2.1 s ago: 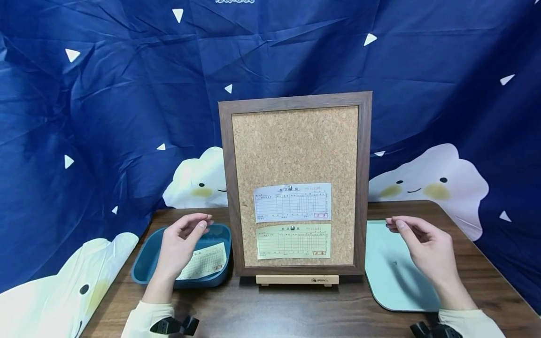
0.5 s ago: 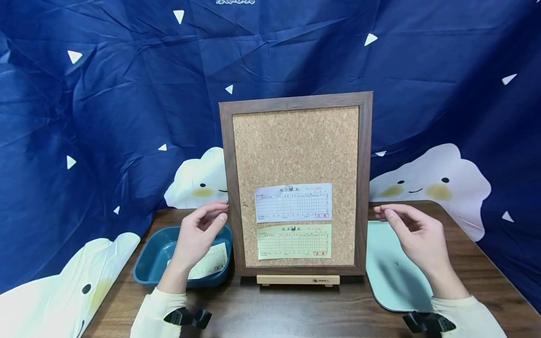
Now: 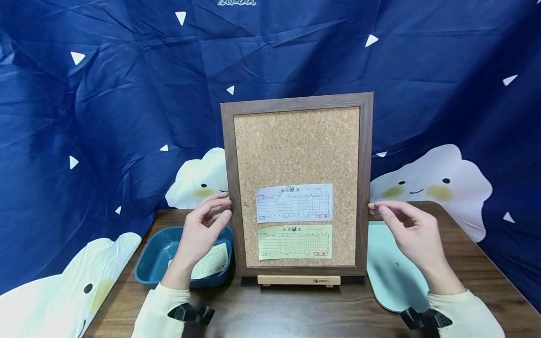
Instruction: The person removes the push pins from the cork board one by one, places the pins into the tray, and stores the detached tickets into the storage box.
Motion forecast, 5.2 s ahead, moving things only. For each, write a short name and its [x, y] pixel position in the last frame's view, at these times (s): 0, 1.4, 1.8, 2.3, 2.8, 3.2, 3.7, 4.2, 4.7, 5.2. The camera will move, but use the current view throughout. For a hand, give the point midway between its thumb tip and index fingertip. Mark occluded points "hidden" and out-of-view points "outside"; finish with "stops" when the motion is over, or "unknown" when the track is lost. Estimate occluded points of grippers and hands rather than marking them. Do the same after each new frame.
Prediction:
left hand: [237, 208] [254, 203] [258, 202] [261, 202] [264, 201] stops
right hand: [383, 207] [358, 199] [345, 198] [337, 197] [326, 195] [320, 193] [313, 193] [304, 193] [299, 193] [298, 191]

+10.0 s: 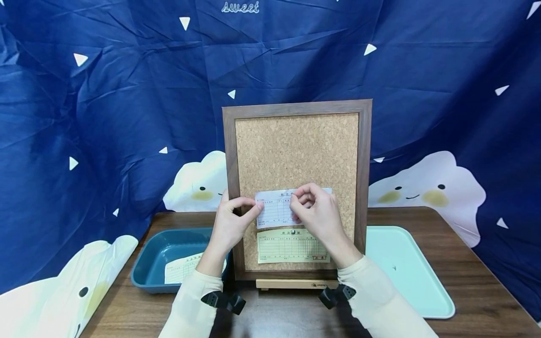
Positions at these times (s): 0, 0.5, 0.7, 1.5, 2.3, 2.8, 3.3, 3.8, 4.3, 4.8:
white paper ticket: [292, 208] [294, 209] [293, 208] [288, 207] [284, 206] [280, 205] [275, 206] [270, 206] [265, 204] [261, 204]
small push pin: [292, 194] [294, 195] [295, 195] [300, 198] [304, 199] [306, 200] [308, 201] [311, 202] [313, 203] [317, 203]
left hand: [268, 206] [267, 207] [267, 207] [263, 205] [258, 205] [254, 205] [250, 206] [245, 205] [240, 204] [235, 203]
right hand: [299, 198] [302, 199] [302, 200] [308, 200] [311, 202] [314, 203] [315, 203] [319, 204] [321, 205] [326, 205]

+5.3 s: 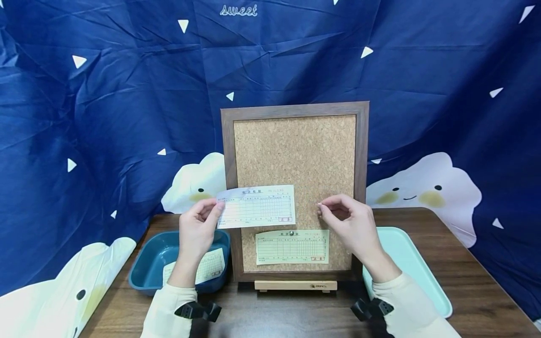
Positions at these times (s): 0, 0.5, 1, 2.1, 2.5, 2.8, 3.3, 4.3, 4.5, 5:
white paper ticket: [256, 207] [251, 206] [247, 207] [233, 208] [227, 210] [222, 210] [215, 212] [200, 215] [196, 215] [188, 218]
small push pin: [319, 205] [324, 205] [329, 205] [347, 207] [354, 209] [358, 211] [367, 212] [383, 217] [385, 219] [389, 224]
left hand: [229, 203] [225, 204] [221, 205] [204, 205] [199, 207] [194, 209] [187, 211] [171, 214] [168, 215] [162, 219]
right hand: [328, 206] [331, 207] [337, 206] [356, 208] [362, 210] [367, 212] [376, 213] [392, 220] [394, 221] [398, 227]

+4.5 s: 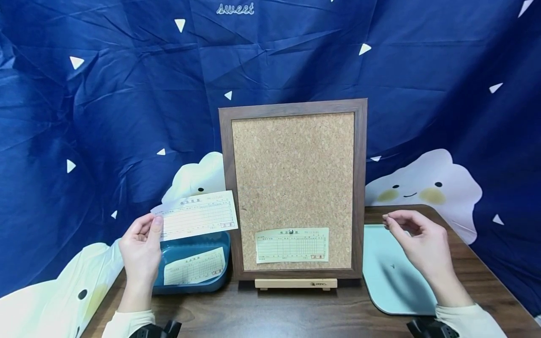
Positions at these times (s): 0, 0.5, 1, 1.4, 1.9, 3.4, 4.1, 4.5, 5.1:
white paper ticket: [196, 215] [188, 218] [185, 223] [186, 227] [189, 229] [191, 244] [192, 251] [193, 253] [197, 265]
small push pin: [385, 217] [388, 222] [389, 228] [390, 233] [398, 241] [395, 256] [395, 259] [396, 261] [397, 270]
left hand: [168, 215] [161, 219] [159, 225] [161, 227] [163, 230] [167, 241] [170, 245] stops
right hand: [393, 218] [397, 224] [398, 230] [399, 234] [407, 241] [403, 257] [404, 260] [404, 261] [405, 256]

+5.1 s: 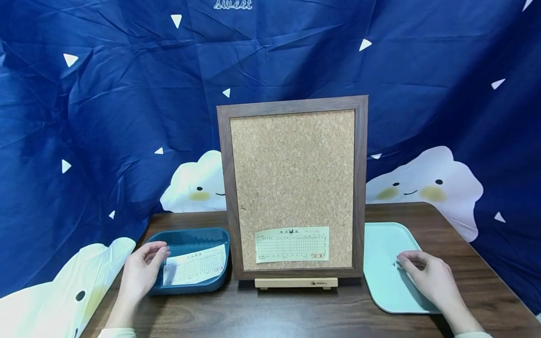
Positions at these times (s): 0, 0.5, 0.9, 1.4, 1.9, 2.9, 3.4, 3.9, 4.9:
left hand: [173, 245] [178, 237] [183, 235] [191, 233] [197, 232] [210, 228] [215, 226] [220, 226] [232, 229]
right hand: [406, 255] [406, 250] [406, 247] [399, 239] [394, 233] [384, 226] [381, 223] [380, 221] [366, 220]

